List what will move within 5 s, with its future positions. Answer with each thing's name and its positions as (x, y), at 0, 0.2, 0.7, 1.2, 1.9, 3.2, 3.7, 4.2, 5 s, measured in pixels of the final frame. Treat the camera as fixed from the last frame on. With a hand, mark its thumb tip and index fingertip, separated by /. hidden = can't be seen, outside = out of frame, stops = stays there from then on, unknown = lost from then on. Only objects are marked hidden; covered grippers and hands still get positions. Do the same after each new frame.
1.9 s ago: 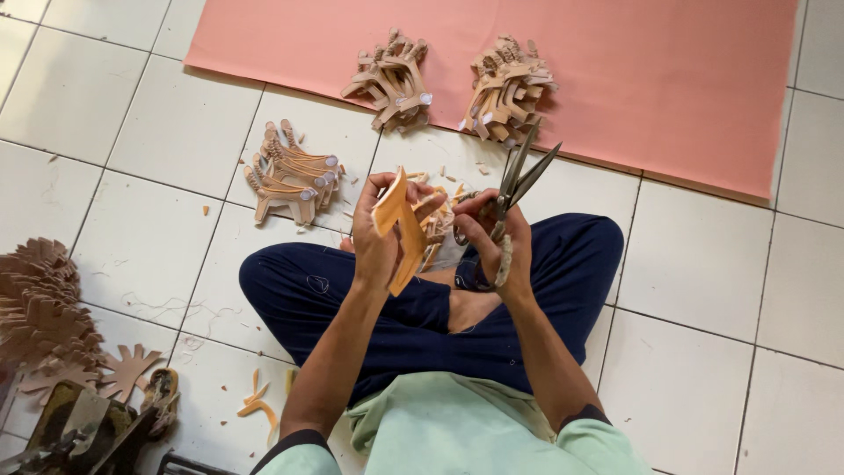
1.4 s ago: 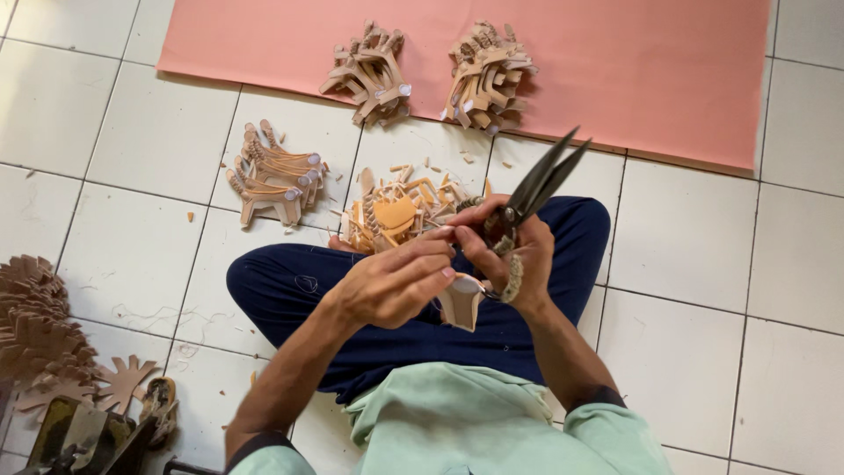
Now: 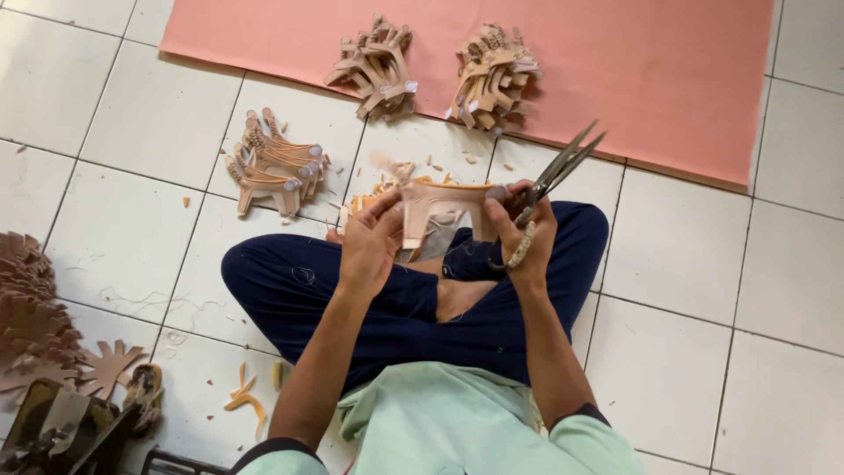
large metal scissors: (534, 197) (534, 200) (503, 221) (474, 240) (472, 228) (439, 206) (440, 210) (487, 180) (443, 255)
tan sandal upper with orange lining: (442, 205) (446, 211) (429, 193) (416, 196) (413, 195) (431, 156) (437, 157) (432, 171) (399, 172)
left hand: (399, 206)/(409, 191) (414, 211)/(412, 189) (405, 192)/(401, 179) (404, 197)/(396, 182) (402, 192)/(397, 179) (431, 195)/(430, 187) (437, 197)/(435, 188) (427, 195)/(422, 193) (402, 194)/(392, 191)
right hand: (491, 208)/(507, 199) (504, 204)/(515, 193) (559, 458)/(611, 417) (454, 266)/(481, 235) (460, 254)/(481, 220) (439, 217)/(458, 183) (446, 215)/(464, 183) (458, 194)/(470, 178) (458, 260)/(433, 281)

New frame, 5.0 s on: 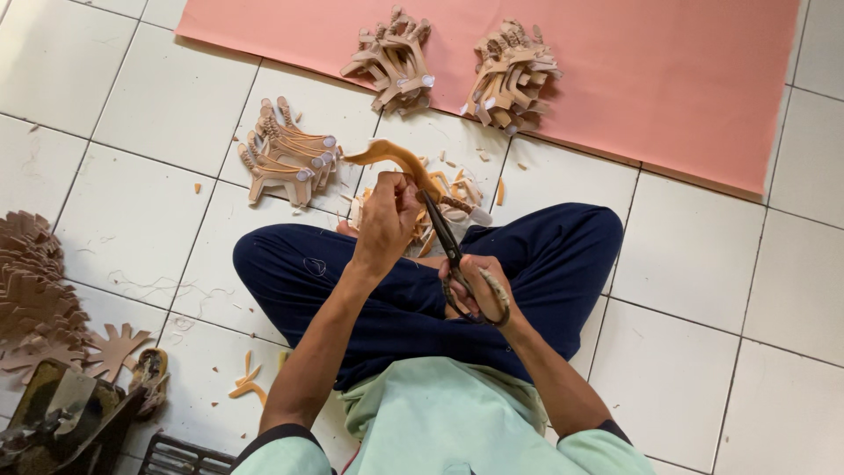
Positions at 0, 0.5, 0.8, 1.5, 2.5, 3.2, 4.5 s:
large metal scissors: (452, 252) (497, 247) (503, 186) (498, 199) (471, 226) (452, 250) (464, 243)
tan sandal upper with orange lining: (411, 166) (413, 169) (461, 220) (460, 240) (437, 210) (368, 190) (405, 213)
left hand: (414, 189)/(404, 186) (411, 192)/(403, 193) (449, 228)/(447, 227) (442, 201)/(444, 191) (390, 183)/(382, 170) (405, 189)/(391, 171) (424, 212)/(427, 194)
right hand: (468, 258)/(441, 278) (495, 256)/(471, 260) (467, 197)/(482, 181) (458, 207)/(469, 195) (451, 241)/(455, 233) (457, 263)/(444, 270) (466, 248)/(451, 262)

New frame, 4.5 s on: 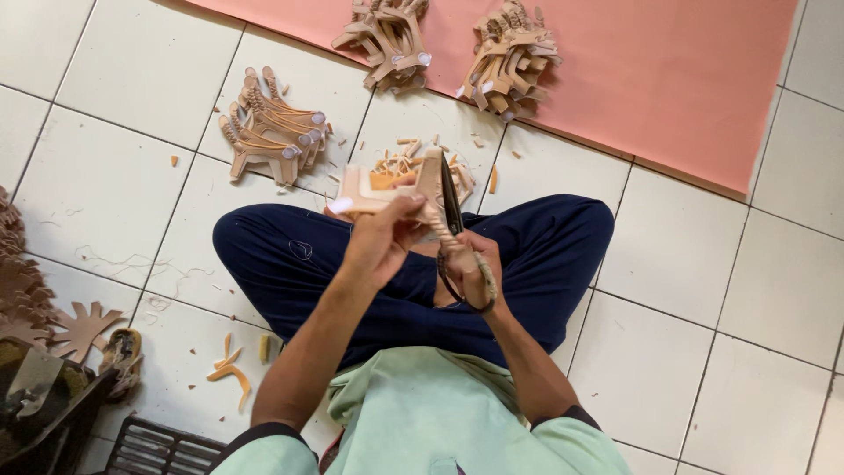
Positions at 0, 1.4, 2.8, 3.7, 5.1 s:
large metal scissors: (455, 231) (445, 246) (447, 250) (454, 237) (451, 239)
tan sandal upper with orange lining: (396, 198) (419, 143) (411, 150) (426, 177) (441, 199)
left hand: (415, 198)/(419, 178) (395, 187)/(404, 148) (398, 186)/(405, 151) (433, 207)/(417, 155) (415, 180)/(413, 165)
right hand: (458, 236)/(441, 250) (442, 260)/(432, 255) (450, 265)/(440, 274) (453, 246)/(436, 254) (460, 248)/(434, 243)

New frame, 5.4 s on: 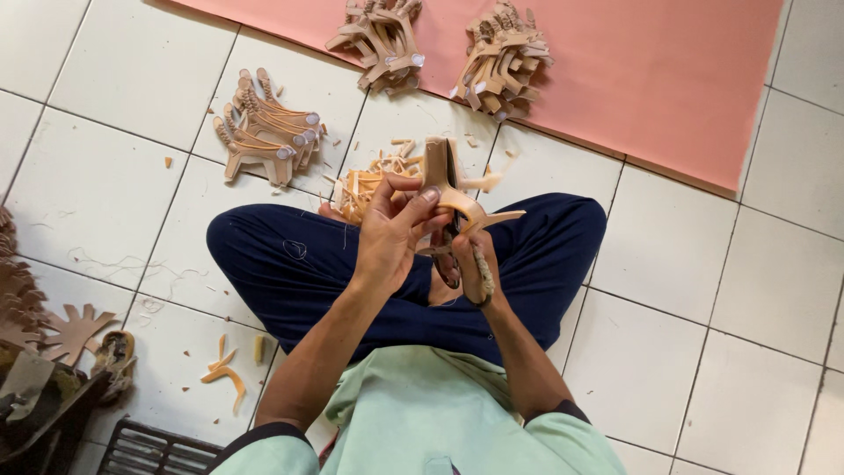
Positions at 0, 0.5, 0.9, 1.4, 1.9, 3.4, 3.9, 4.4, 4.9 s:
large metal scissors: (456, 227) (446, 231) (454, 230) (450, 254) (444, 255) hidden hidden (411, 231) (407, 214)
tan sandal upper with orange lining: (448, 198) (393, 205) (386, 209) (377, 190) (394, 207) (386, 43) stops
tan sandal upper with orange lining: (257, 152) (257, 152) (257, 152) (257, 152) (257, 152) (259, 151) (267, 157) (266, 140) (368, 179)
left hand: (425, 193)/(418, 185) (392, 157)/(388, 157) (398, 176)/(391, 172) (401, 206)/(384, 171) (394, 195)/(385, 191) (255, 124)/(258, 123) (276, 143)/(277, 138) (288, 136)/(289, 123) (371, 154)/(362, 153)
right hand: (464, 239)/(436, 244) (455, 249)/(433, 246) (455, 245)/(444, 257) (450, 274)/(442, 269) (451, 270)/(433, 273) (565, 257)/(519, 240) (645, 381)/(601, 333) (401, 242)/(400, 246) (424, 205)/(398, 235)

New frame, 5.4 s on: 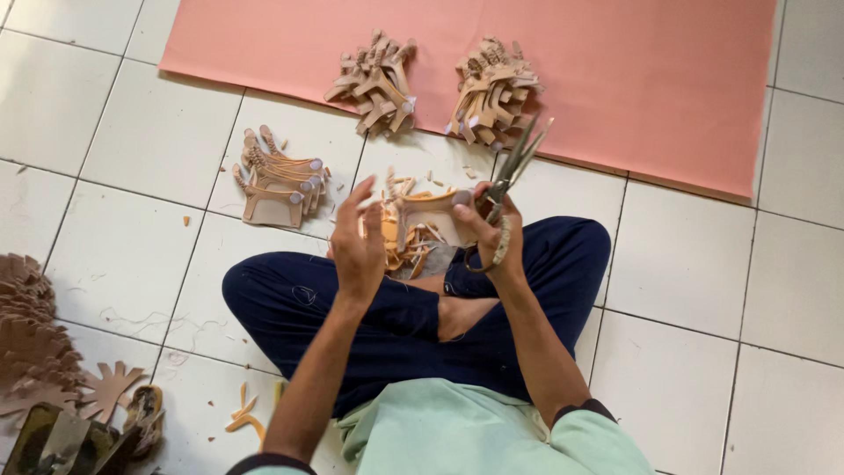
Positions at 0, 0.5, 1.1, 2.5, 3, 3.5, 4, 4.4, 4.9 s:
large metal scissors: (497, 193) (484, 232) (467, 245) (497, 211) (448, 271) (486, 206) (462, 227) (471, 238) (456, 265)
tan sandal upper with orange lining: (425, 211) (411, 202) (406, 211) (399, 177) (386, 174) (442, 229) (445, 236) (428, 238) (420, 256)
left hand: (377, 207)/(371, 185) (401, 220)/(397, 201) (402, 226)/(404, 213) (410, 211)/(406, 208) (403, 213)/(394, 210) (443, 260)/(438, 257) (433, 210)/(434, 195) (412, 209)/(411, 200) (403, 212)/(400, 205)
right hand: (458, 208)/(471, 196) (460, 245)/(483, 216) (452, 267)/(477, 236) (463, 221)/(469, 214) (467, 265)/(441, 297) (449, 221)/(461, 203) (440, 222)/(457, 207) (449, 247)/(450, 239) (467, 271)/(453, 291)

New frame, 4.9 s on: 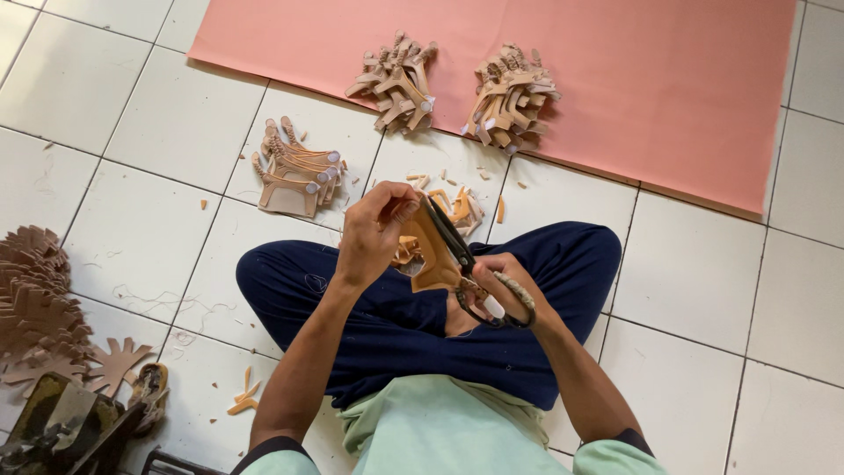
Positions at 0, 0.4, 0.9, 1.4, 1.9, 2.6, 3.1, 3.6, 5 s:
large metal scissors: (466, 261) (467, 251) (478, 248) (483, 242) (480, 216) (443, 242) (441, 250) (447, 254) (462, 244)
tan sandal upper with orange lining: (430, 251) (432, 250) (431, 248) (450, 243) (449, 216) (364, 181) (357, 192) (363, 194) (404, 221)
left hand: (416, 206)/(414, 198) (420, 202)/(417, 194) (421, 208)/(420, 199) outside/(479, 474) (467, 241)/(463, 224) (399, 188)/(388, 180) (400, 195)/(395, 172) (402, 199)/(398, 175) (421, 220)/(429, 205)
right hand: (476, 268)/(460, 288) (471, 262)/(454, 270) (465, 258)/(457, 264) (464, 252)/(464, 247) (463, 215)/(467, 208) (438, 256)/(434, 260) (443, 263)/(433, 272) (447, 264)/(444, 280) (465, 252)/(453, 270)

